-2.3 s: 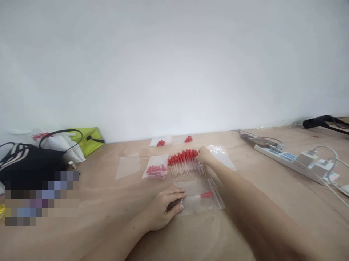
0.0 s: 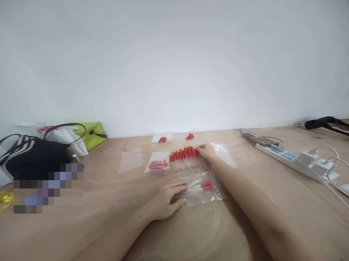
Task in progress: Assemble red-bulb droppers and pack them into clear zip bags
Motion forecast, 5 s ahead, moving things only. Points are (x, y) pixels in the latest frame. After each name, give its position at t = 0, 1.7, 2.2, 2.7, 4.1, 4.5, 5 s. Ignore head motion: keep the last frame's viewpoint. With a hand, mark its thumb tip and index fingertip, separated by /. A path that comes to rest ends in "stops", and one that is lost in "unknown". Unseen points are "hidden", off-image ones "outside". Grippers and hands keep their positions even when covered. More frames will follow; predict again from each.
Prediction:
red-bulb dropper: (201, 157) (203, 184) (201, 181) (201, 181) hidden hidden hidden
red-bulb dropper: hidden (204, 159) (205, 160) (205, 155) (205, 180) (203, 180) (201, 181)
right hand: (197, 148)/(197, 150) (209, 178)/(209, 182) (205, 159)/(206, 156) (201, 152)/(201, 148) (211, 179)/(213, 180) (210, 178)/(214, 179) (217, 165)/(217, 167)

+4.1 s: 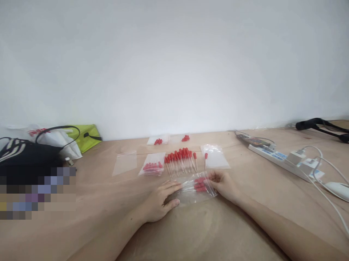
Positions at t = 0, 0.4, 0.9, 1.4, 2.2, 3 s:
red-bulb dropper: (206, 159) (206, 159) (206, 159) (207, 157) (214, 176) (196, 184)
right hand: (204, 180)/(206, 182) (203, 180)/(207, 180) (211, 167)/(211, 168) (205, 153)/(205, 151) (212, 173)/(219, 173) (207, 177)/(210, 178)

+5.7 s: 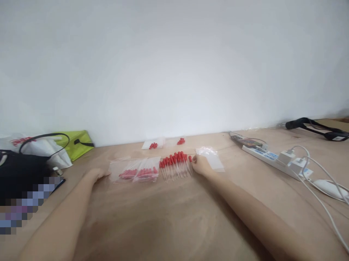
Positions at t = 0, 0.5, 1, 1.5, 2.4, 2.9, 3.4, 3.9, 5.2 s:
clear zip bag: hidden hidden (120, 162) (171, 198) (180, 200) (184, 202) (188, 200) (188, 203) (188, 197)
red-bulb dropper: (191, 163) (195, 159) (219, 169) (216, 177) (212, 177) (206, 181) (201, 186) (194, 202) (190, 199)
right hand: (194, 162)/(192, 162) (191, 156)/(191, 154) (219, 162)/(219, 162) (218, 169)/(222, 164) (215, 168)/(219, 167) (213, 172)/(215, 170) (208, 179)/(210, 179) (201, 206)/(204, 201) unknown

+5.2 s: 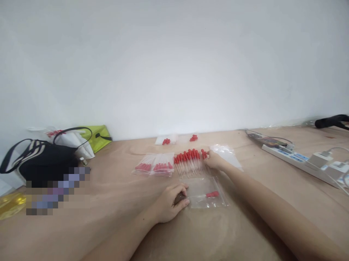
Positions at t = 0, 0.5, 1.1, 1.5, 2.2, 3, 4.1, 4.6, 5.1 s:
red-bulb dropper: hidden (222, 156) (225, 177) (210, 188) (206, 192) (206, 192) hidden hidden hidden
red-bulb dropper: hidden (206, 160) (206, 160) (206, 160) (216, 165) (229, 173) (205, 188) stops
red-bulb dropper: hidden hidden hidden hidden hidden (205, 160) (205, 160) (227, 156) (231, 172)
left hand: (187, 202)/(186, 199) (188, 203)/(191, 195) (190, 202)/(192, 191) (190, 202)/(193, 191) (191, 203)/(193, 193) (190, 201)/(193, 190) (191, 202)/(191, 196) (190, 202)/(193, 194) (191, 201)/(193, 193)

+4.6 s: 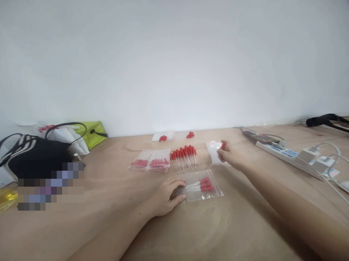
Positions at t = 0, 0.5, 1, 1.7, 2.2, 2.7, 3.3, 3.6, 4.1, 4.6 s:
red-bulb dropper: (221, 152) (225, 167) (214, 173) (196, 180) hidden hidden hidden hidden hidden hidden
red-bulb dropper: hidden hidden hidden (196, 155) (196, 155) (201, 151) (226, 167) (229, 167) (223, 170) (215, 174)
right hand: (217, 153)/(218, 144) (223, 162)/(228, 158) (219, 168)/(217, 166) (207, 166)/(208, 167) (194, 155)/(196, 154) (201, 150)/(201, 150) (224, 164)/(229, 157) (227, 164)/(232, 157) (221, 169)/(225, 161) (217, 173)/(218, 169)

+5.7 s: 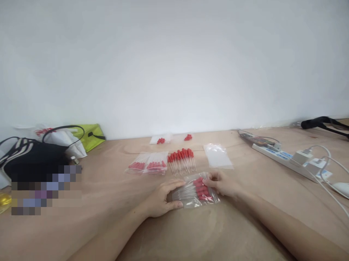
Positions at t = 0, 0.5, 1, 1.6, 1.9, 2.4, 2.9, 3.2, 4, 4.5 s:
clear zip bag: (197, 191) (195, 182) (149, 161) (147, 164) (140, 165) stops
clear zip bag: (219, 156) (219, 156) (219, 156) (216, 155) (223, 153) (201, 195) (191, 195) (193, 194) (196, 191) (196, 191)
red-bulb dropper: hidden hidden hidden hidden (193, 159) (193, 159) (193, 157) (201, 155) (212, 175) (208, 182)
left hand: (183, 206)/(186, 184) (190, 190)/(187, 177) (150, 159)/(145, 148) (144, 163)/(145, 158) (163, 182)/(166, 180) (190, 216)/(196, 194) (185, 207)/(190, 195) (184, 206)/(191, 194) (185, 204)/(192, 189) (184, 204)/(193, 194)
right hand: (201, 183)/(207, 187) (208, 177)/(203, 175) (218, 160)/(220, 162) (222, 149)/(225, 150) (226, 152)/(228, 152) (198, 165)/(198, 166) (189, 158)/(189, 157) (200, 155)/(200, 149) (216, 171)/(218, 170) (212, 183)/(216, 180)

